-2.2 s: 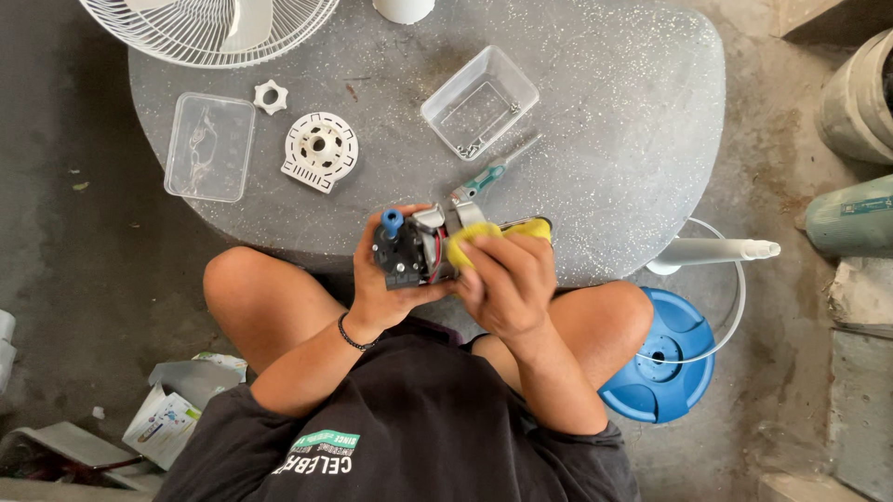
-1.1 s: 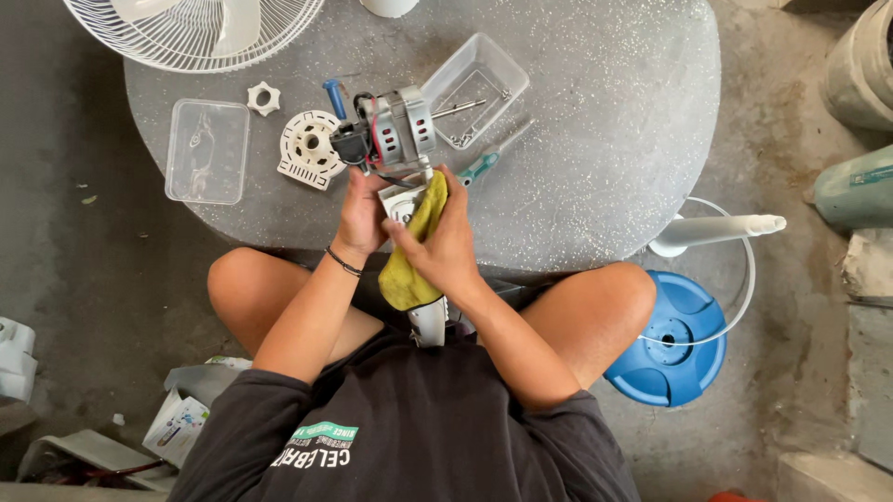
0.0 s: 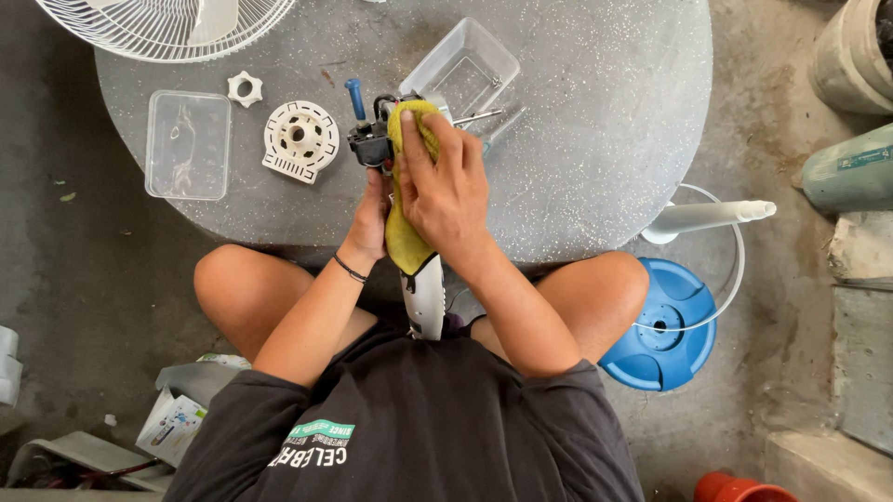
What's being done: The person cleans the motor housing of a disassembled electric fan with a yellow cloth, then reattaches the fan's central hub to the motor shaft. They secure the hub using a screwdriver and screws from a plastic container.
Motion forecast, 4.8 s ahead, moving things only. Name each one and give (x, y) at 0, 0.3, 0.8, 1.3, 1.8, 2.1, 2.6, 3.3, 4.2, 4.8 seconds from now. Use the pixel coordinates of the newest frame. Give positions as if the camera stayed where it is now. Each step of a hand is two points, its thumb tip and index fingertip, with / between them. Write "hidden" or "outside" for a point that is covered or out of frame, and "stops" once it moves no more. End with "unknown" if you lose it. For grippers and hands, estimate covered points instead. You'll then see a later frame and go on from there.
fan motor with white neck: (391, 158) (402, 157) (394, 156) (395, 149) (391, 163) (404, 164) (409, 167) (405, 152) (395, 153) (391, 150)
yellow cloth: (407, 188) (409, 230) (408, 211) (406, 217) (426, 218) (421, 228) (462, 195) (430, 176) (461, 145) (462, 154)
left hand: (369, 174)/(415, 165) (371, 172)/(418, 168) (364, 171)/(408, 158) (369, 170)/(408, 159) (394, 217)/(407, 172) (415, 217)/(418, 172) (431, 216)/(401, 167) (438, 224)/(385, 171) stops
right hand: (410, 162)/(414, 125) (419, 201)/(416, 177) (417, 178)/(418, 150) (413, 178)/(411, 164) (450, 173)/(451, 164) (437, 193)/(440, 182) (487, 173)/(489, 167) (419, 200)/(416, 160) (419, 175)/(420, 132) (403, 183)/(409, 133)

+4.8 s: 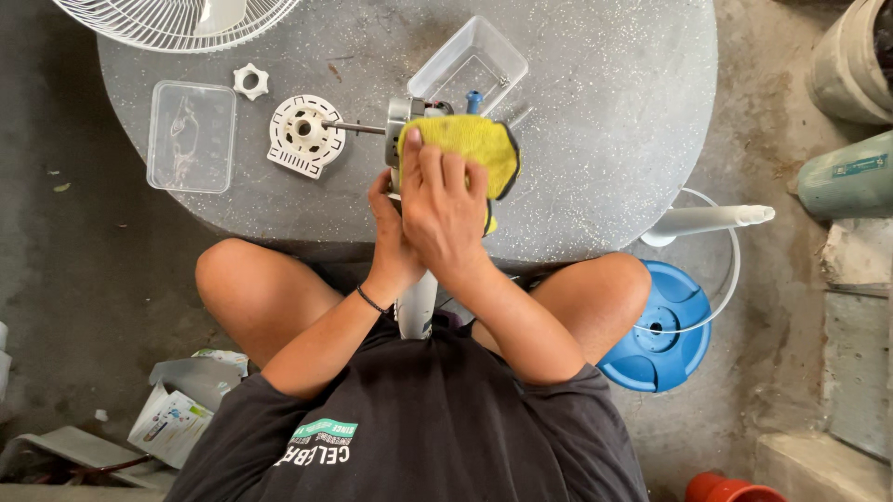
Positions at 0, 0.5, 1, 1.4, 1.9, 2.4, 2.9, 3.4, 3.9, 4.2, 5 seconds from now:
fan motor with white neck: (398, 145) (392, 142) (415, 131) (413, 151) (410, 157) (427, 165) (414, 167) (399, 182) (402, 198) stops
yellow cloth: (472, 149) (453, 132) (452, 157) (483, 129) (480, 139) (485, 177) (492, 131) (542, 193) (461, 143) (459, 145) (519, 188)
left hand: (446, 221)/(390, 169) (442, 216)/(387, 171) (448, 225)/(425, 181) (455, 233)/(397, 171) (456, 245)/(398, 178) (455, 247)/(403, 182) (449, 240)/(399, 176) (418, 246)/(397, 191) (425, 270)/(410, 196) (425, 270)/(412, 200) (421, 264)/(418, 208)
right hand: (411, 178)/(419, 127) (415, 169)/(411, 143) (393, 208)/(387, 183) (449, 148)/(451, 122) (444, 154)/(444, 136) (446, 207)/(447, 191) (467, 183)/(477, 167) (603, 188)/(617, 184) (446, 244)/(435, 164) (444, 244)/(448, 181) (538, 177)/(565, 174)

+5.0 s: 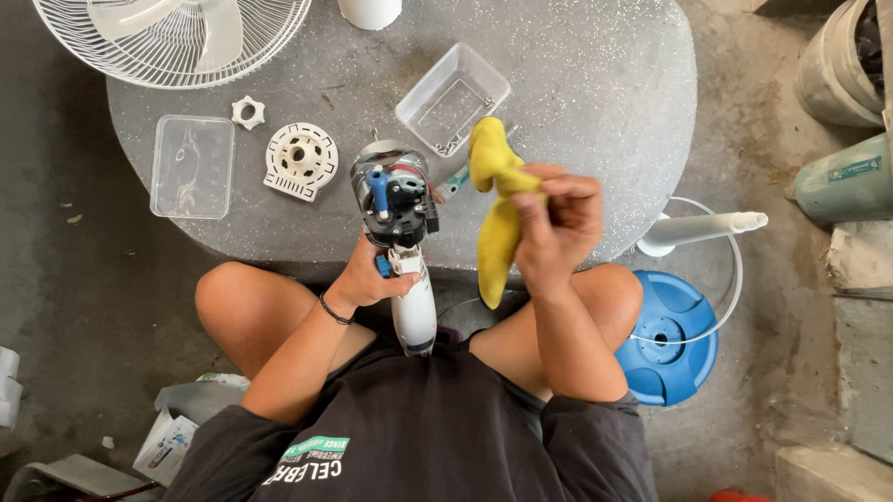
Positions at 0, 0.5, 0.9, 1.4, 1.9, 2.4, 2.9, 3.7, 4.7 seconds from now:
fan motor with white neck: (395, 212) (396, 211) (403, 212) (400, 212) (392, 199) (393, 197) (396, 223) (386, 223) (329, 224)
yellow cloth: (498, 202) (442, 195) (454, 198) (459, 232) (441, 181) (456, 164) (479, 216) (429, 254) (539, 213)
green-handled screwdriver: (458, 180) (458, 180) (458, 180) (458, 180) (458, 180) (458, 180) (458, 180) (458, 180) (490, 172)
left hand: (415, 280)/(411, 226) (418, 276)/(401, 205) (419, 277)/(406, 212) (424, 273)/(396, 204) (427, 262)/(387, 203) (424, 263)/(382, 203) (413, 291)/(400, 221) (411, 286)/(403, 230) (362, 265)/(355, 209)
right hand: (515, 192)/(541, 188) (443, 226)/(455, 206) (481, 203)/(483, 192) (482, 244)/(495, 240) (428, 238)/(421, 215) (432, 220)/(427, 204) (506, 205)/(521, 201) (425, 256)/(441, 253) (460, 197)/(458, 185)

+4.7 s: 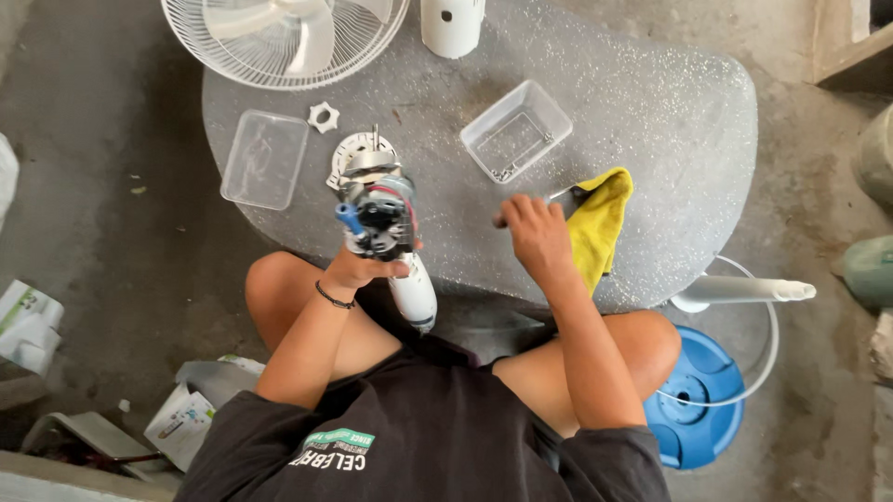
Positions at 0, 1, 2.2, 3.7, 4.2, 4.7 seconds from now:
fan motor with white neck: (381, 227) (449, 267) (443, 272) (503, 193) (500, 205) (492, 211)
green-handled screwdriver: (547, 199) (553, 233) (617, 181) (578, 205) stops
round white slotted motor cover: (357, 153) (357, 153) (357, 153) (357, 153) (372, 169) (402, 193)
left hand: (406, 270)/(407, 216) (457, 303)/(448, 237) (451, 297)/(452, 251) (475, 227)/(463, 188) (398, 201)/(343, 141) (384, 224)/(401, 157)
right hand: (505, 219)/(504, 208) (540, 241)/(580, 199) (652, 196)/(701, 179) (463, 253)/(503, 215) (471, 259)/(501, 222) (469, 269)/(496, 230)

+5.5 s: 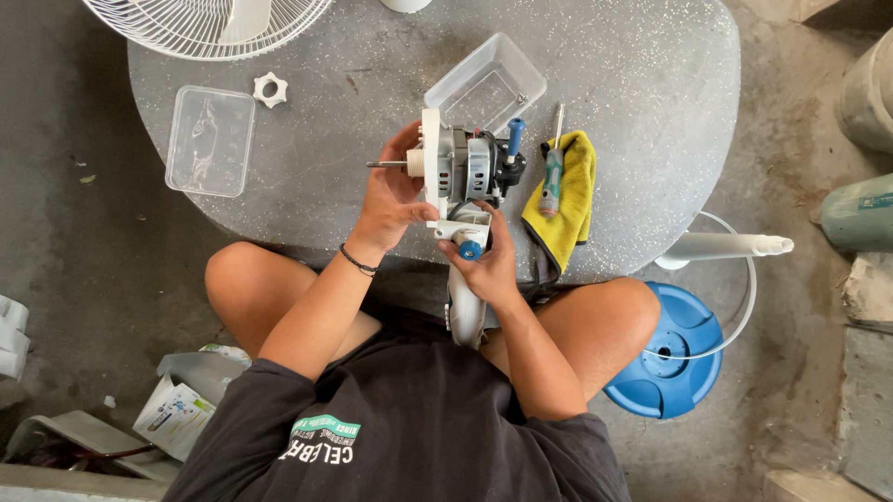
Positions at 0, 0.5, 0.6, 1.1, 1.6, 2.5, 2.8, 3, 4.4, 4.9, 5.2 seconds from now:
fan motor with white neck: (472, 184) (474, 182) (471, 182) (473, 184) (472, 186) (401, 219) stops
round white slotted motor cover: (430, 165) (424, 164) (416, 167) (435, 165) (431, 168) (347, 140) (346, 139) (349, 141) (359, 150) stops
left hand: (433, 217)/(422, 125) (415, 212)/(423, 134) (403, 209)/(419, 135) (433, 218)/(428, 127) (435, 224)/(420, 124) (355, 160)/(307, 135) (358, 153)/(328, 147) (352, 160)/(329, 151) (345, 176)/(339, 161) stops
right hand: (442, 245)/(472, 203) (442, 242)/(474, 202) (441, 241)/(473, 202) (440, 242)/(474, 202) (440, 247)/(471, 205) (382, 213)/(381, 186) (381, 209)/(380, 185) (385, 211)/(384, 189) (399, 161)/(402, 140) stops

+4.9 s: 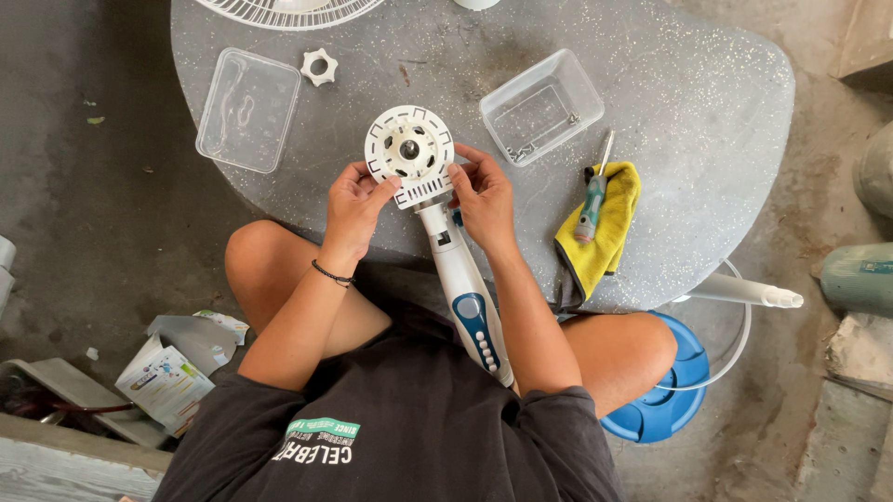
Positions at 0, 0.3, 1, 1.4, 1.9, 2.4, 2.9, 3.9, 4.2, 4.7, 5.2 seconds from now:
left hand: (394, 180)/(387, 165) (393, 181)/(386, 166) (391, 171)/(384, 164) (395, 170)/(378, 158) (407, 178)/(396, 131) (411, 173)/(392, 127) (412, 177)/(392, 131) (415, 179)/(395, 132) (415, 179)/(395, 131) (414, 179)/(413, 144) (416, 178)/(417, 144)
right hand: (452, 167)/(453, 149) (451, 169)/(453, 150) (448, 170)/(456, 147) (420, 182)/(429, 136) (420, 188)/(438, 136) (424, 184)/(439, 125) (424, 187)/(438, 126) (426, 187)/(442, 130) (425, 188)/(441, 130) (427, 191)/(443, 133) (573, 126)/(572, 110)

